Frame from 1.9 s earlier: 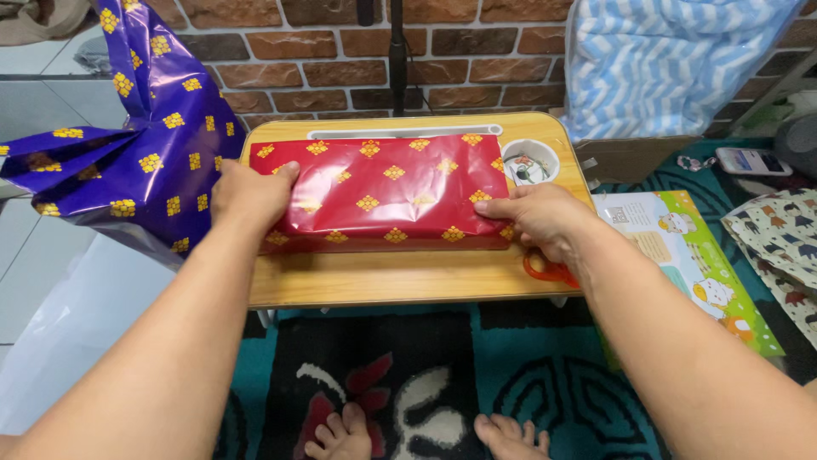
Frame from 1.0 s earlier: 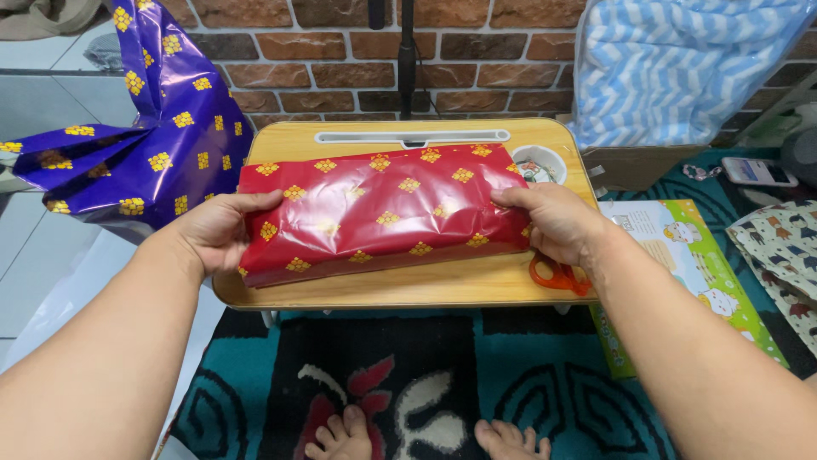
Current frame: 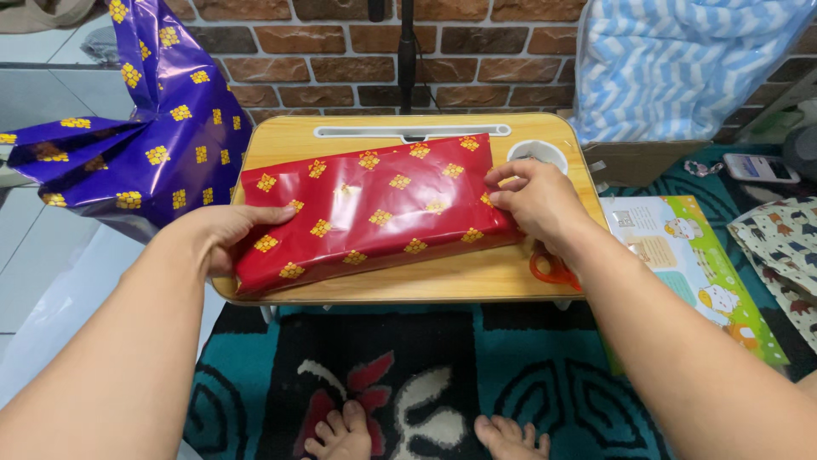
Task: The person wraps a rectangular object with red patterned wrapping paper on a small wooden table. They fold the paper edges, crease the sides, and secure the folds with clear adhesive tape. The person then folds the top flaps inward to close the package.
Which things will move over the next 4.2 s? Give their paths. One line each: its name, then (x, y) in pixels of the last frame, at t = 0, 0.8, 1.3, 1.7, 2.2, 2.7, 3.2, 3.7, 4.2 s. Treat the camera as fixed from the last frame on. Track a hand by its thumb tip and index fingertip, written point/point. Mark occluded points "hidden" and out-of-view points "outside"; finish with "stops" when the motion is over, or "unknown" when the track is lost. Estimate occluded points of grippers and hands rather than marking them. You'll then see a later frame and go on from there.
package wrapped in red and gold paper: (375, 212) (375, 207) (381, 196) (378, 188) (375, 194) (375, 191) (374, 180) (372, 175) (371, 172)
left hand: (294, 210)/(297, 216) (392, 196)/(347, 154) (371, 187)/(313, 169) (355, 193)/(255, 207) (370, 205)/(355, 218) (396, 243)/(331, 200) (423, 260)/(386, 187) (386, 248)/(412, 197) (389, 244)/(417, 198)
right hand: (490, 200)/(485, 185) (475, 205)/(516, 190) (464, 220)/(530, 149) (464, 224)/(515, 147) (460, 212)/(503, 192) (453, 218)/(458, 203) (452, 251)/(431, 184) (455, 243)/(435, 199) (446, 237)/(445, 201)

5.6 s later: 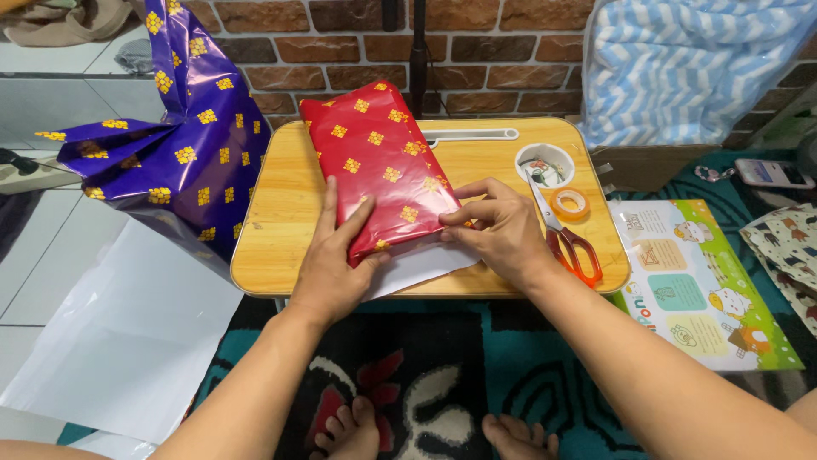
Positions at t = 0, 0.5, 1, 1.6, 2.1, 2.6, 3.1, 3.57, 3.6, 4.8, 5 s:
package wrapped in red and gold paper: (382, 176) (395, 199) (421, 166) (425, 165) stops
left hand: (387, 259)/(375, 200) (364, 284)/(363, 216) (399, 247)/(405, 195) (403, 239)/(435, 202) (412, 237)/(436, 202) (401, 240)/(430, 206) (397, 242)/(420, 213) (397, 255)/(406, 245) (399, 257)/(406, 247) (488, 247)/(501, 222) (486, 248)/(496, 226)
right hand: (446, 238)/(445, 216) (444, 272)/(459, 260) (457, 246)/(456, 214) (471, 236)/(465, 219) (459, 239)/(465, 227) (472, 239)/(481, 227) (472, 239)/(486, 233) (480, 247)/(480, 239) (480, 250)/(480, 240) (500, 258)/(512, 261) (500, 261)/(513, 262)

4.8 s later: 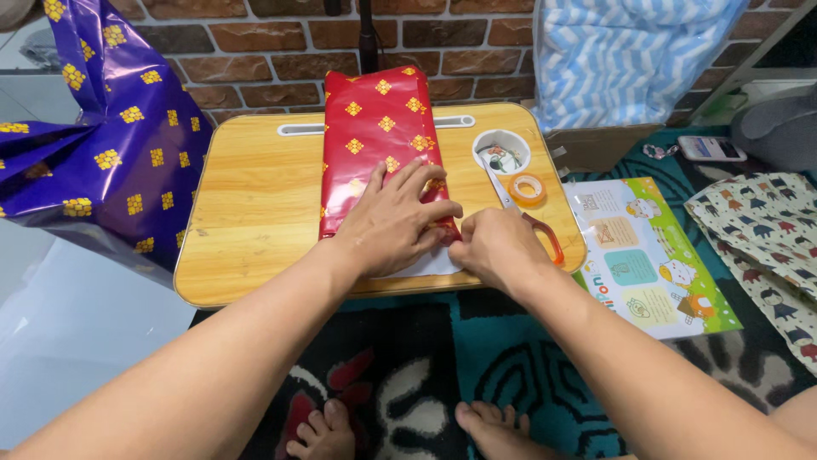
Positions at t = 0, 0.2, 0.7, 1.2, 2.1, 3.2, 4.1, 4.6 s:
left hand: (444, 237)/(456, 211) (443, 238)/(452, 215) (444, 237)/(450, 227) (400, 252)/(366, 116) (323, 245)/(306, 225) (359, 231)/(359, 219) (392, 281)/(380, 247) (403, 283)/(387, 247)
right hand: (458, 247)/(470, 249) (458, 250)/(472, 250) (457, 252)/(472, 248) (422, 263)/(409, 208) (396, 242)/(404, 220) (442, 220)/(442, 179) (451, 242)/(452, 243) (446, 240)/(444, 237)

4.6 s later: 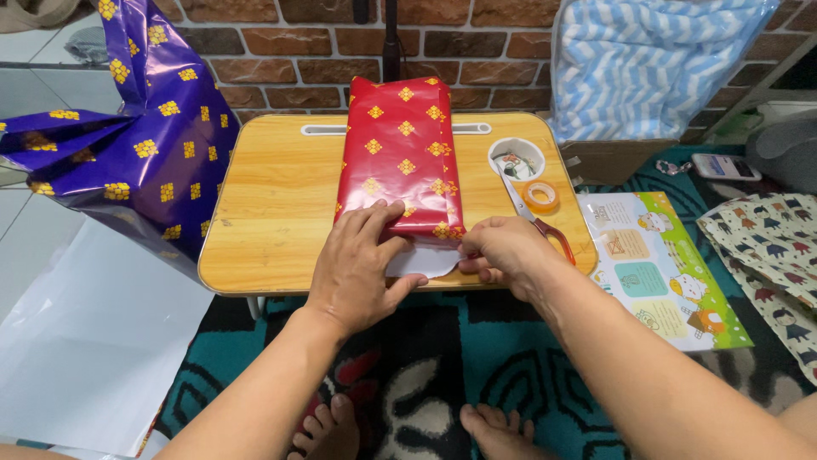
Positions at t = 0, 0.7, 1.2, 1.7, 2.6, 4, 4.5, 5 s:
left hand: (419, 285)/(405, 250) (394, 256)/(402, 248) (384, 236)/(393, 237) (396, 235)/(390, 237) (412, 243)/(423, 221) (463, 239)/(469, 231) (456, 235)/(469, 195) (452, 231)/(465, 192)
right hand: (463, 246)/(461, 243) (460, 271)/(454, 261) (436, 264)/(440, 252) (438, 249)/(443, 243) (453, 264)/(474, 234) (471, 246)/(480, 246) (467, 248)/(484, 250) (463, 245)/(480, 250)

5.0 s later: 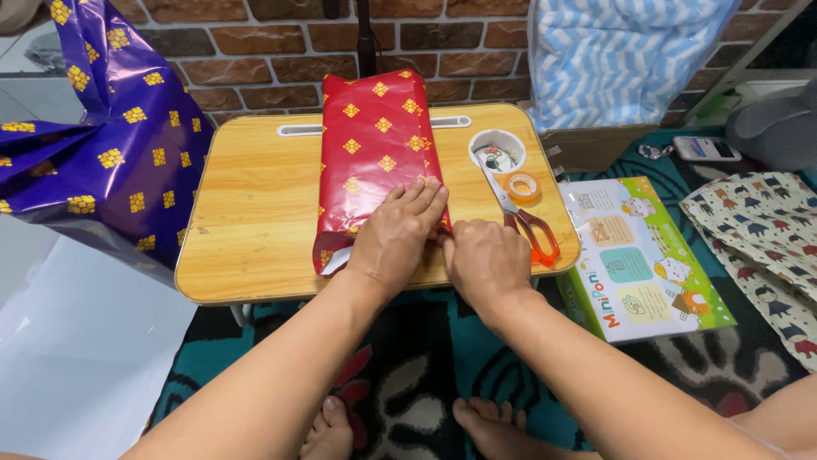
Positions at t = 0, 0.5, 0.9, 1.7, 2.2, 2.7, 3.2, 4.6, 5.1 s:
left hand: (432, 226)/(442, 187) (425, 222)/(437, 188) (353, 231)/(379, 193) (332, 257)/(317, 212) (317, 251)/(312, 228) (342, 255)/(326, 241) (328, 252)/(319, 238) (325, 248)/(315, 247) (320, 245)/(313, 251)
right hand: (443, 240)/(460, 244) (431, 232)/(433, 209) (430, 246)/(433, 224) (341, 244)/(341, 224) (343, 247)/(345, 226) (345, 247)/(348, 226) (342, 249)/(346, 225) (337, 241)/(348, 231) (340, 240)/(347, 231)

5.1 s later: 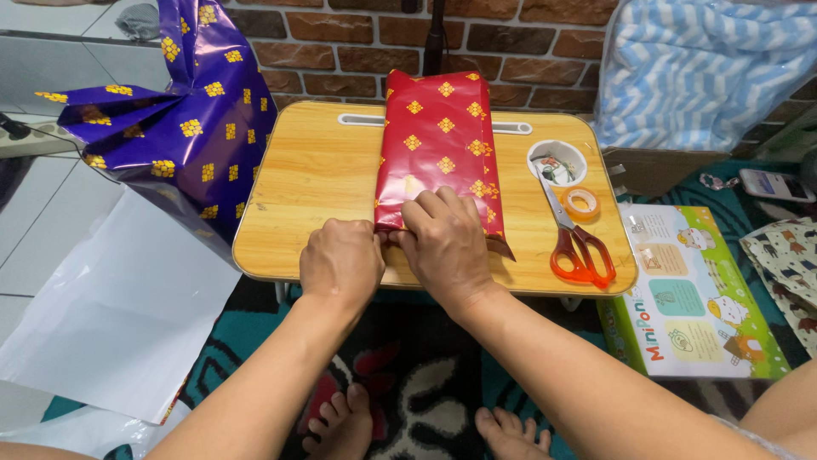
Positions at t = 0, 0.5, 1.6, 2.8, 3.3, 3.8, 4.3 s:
package wrapped in red and gold paper: (439, 158) (440, 161) (443, 156) (457, 159) (458, 157) (451, 157) (449, 156)
left hand: (376, 236)/(367, 241) (381, 263)/(349, 262) (392, 234)/(404, 203) (441, 223)/(466, 202) (443, 229)/(446, 215) stops
right hand: (399, 234)/(408, 226) (398, 233)/(411, 227) (455, 230)/(467, 222) (648, 232)/(643, 249) (646, 222)/(678, 229) (453, 239)/(462, 226) (461, 238)/(467, 231)

